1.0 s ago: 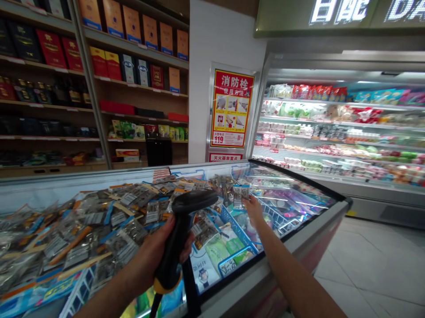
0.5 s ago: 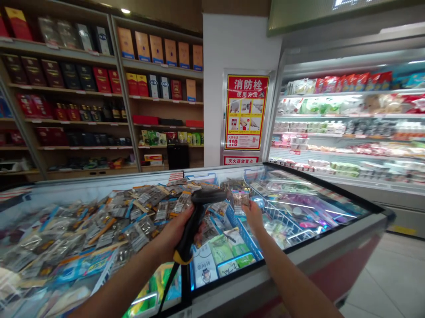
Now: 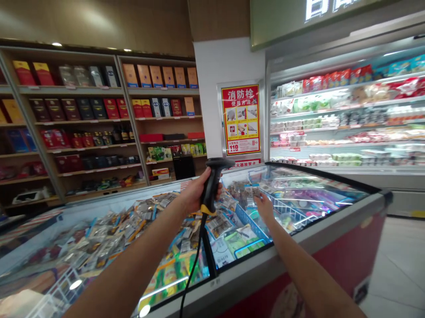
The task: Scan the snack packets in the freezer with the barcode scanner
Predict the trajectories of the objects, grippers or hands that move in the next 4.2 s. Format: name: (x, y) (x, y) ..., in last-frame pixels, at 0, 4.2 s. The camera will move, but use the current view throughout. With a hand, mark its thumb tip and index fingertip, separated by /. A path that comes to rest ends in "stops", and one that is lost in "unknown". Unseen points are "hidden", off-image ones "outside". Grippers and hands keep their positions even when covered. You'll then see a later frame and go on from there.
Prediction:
black and yellow barcode scanner: (211, 184) (195, 215)
left hand: (210, 173)/(223, 181) (196, 203)/(204, 209)

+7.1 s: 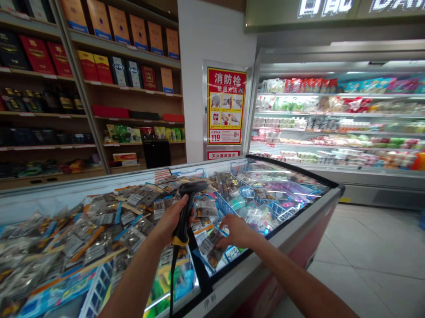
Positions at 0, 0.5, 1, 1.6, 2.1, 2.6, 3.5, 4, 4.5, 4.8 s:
black and yellow barcode scanner: (185, 212) (190, 215) (198, 210) (202, 214) (188, 213) (183, 210) (162, 214) (180, 212) (182, 216) (183, 217)
clear snack packet with blue edge: (213, 246) (226, 213) (237, 189) (239, 187) (251, 194) hidden hidden hidden hidden hidden
clear snack packet with blue edge: hidden hidden hidden hidden hidden hidden (218, 205) (222, 200) (225, 195) (227, 191)
left hand: (189, 195)/(194, 203) (195, 197)/(198, 208) (204, 194)/(207, 205) (208, 200)/(210, 210) (194, 196)/(198, 206) (189, 194)/(193, 203) (172, 197)/(173, 209) (186, 197)/(190, 208) (187, 204)/(191, 220) (189, 204)/(193, 221)
right hand: (217, 248)/(219, 228) (229, 222)/(238, 216) (241, 189)/(239, 188) (242, 190)/(239, 188) (254, 191)/(253, 186) (232, 197)/(234, 191) (227, 201)/(233, 200) (225, 198)/(229, 194) unknown

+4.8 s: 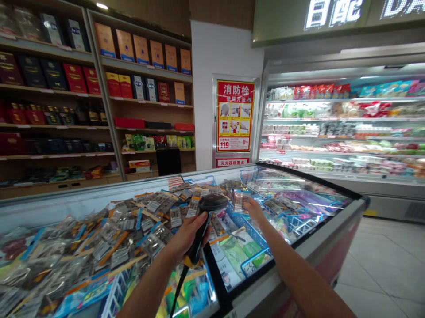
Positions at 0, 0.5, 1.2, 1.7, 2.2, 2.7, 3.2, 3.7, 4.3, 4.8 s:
black and yellow barcode scanner: (201, 226) (180, 222) (154, 228) (153, 229) (196, 226) (206, 231) (185, 226) (173, 223) (160, 227) (159, 228)
clear snack packet with blue edge: (240, 201) (252, 199) (252, 200) hidden hidden hidden hidden hidden hidden hidden
clear snack packet with orange edge: hidden hidden (197, 212) (196, 213) (240, 198) (240, 200) (253, 197) (265, 204) (266, 208) (266, 208)
left hand: (207, 213)/(210, 230) (188, 205)/(191, 214) (160, 211)/(165, 220) (160, 212)/(164, 224) (201, 209)/(205, 223) (213, 217)/(215, 235) (192, 209)/(194, 220) (179, 207)/(182, 217) (172, 207)/(171, 224) (173, 209)/(171, 227)
right hand: (244, 203)/(239, 199) (257, 200)/(257, 194) (255, 199)/(256, 193) (199, 210)/(206, 219) (243, 200)/(242, 200) (244, 203)/(244, 203) (255, 201)/(257, 197) (261, 208)/(258, 204) (202, 197)/(209, 197) unknown

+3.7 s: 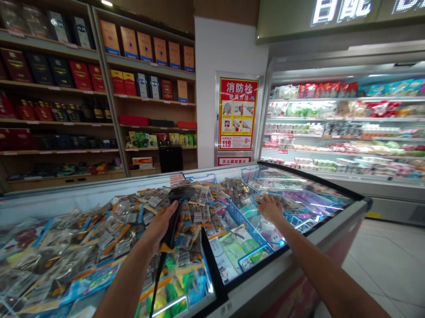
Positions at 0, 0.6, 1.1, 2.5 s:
black and yellow barcode scanner: (173, 217) (161, 221) (160, 222) (190, 225)
clear snack packet with orange edge: hidden (199, 195) hidden (237, 198)
left hand: (179, 202)/(182, 211) (173, 202)/(172, 218) (174, 204)/(171, 221) (196, 210)/(199, 225)
right hand: (260, 206)/(258, 202) (203, 194)/(209, 194) unknown

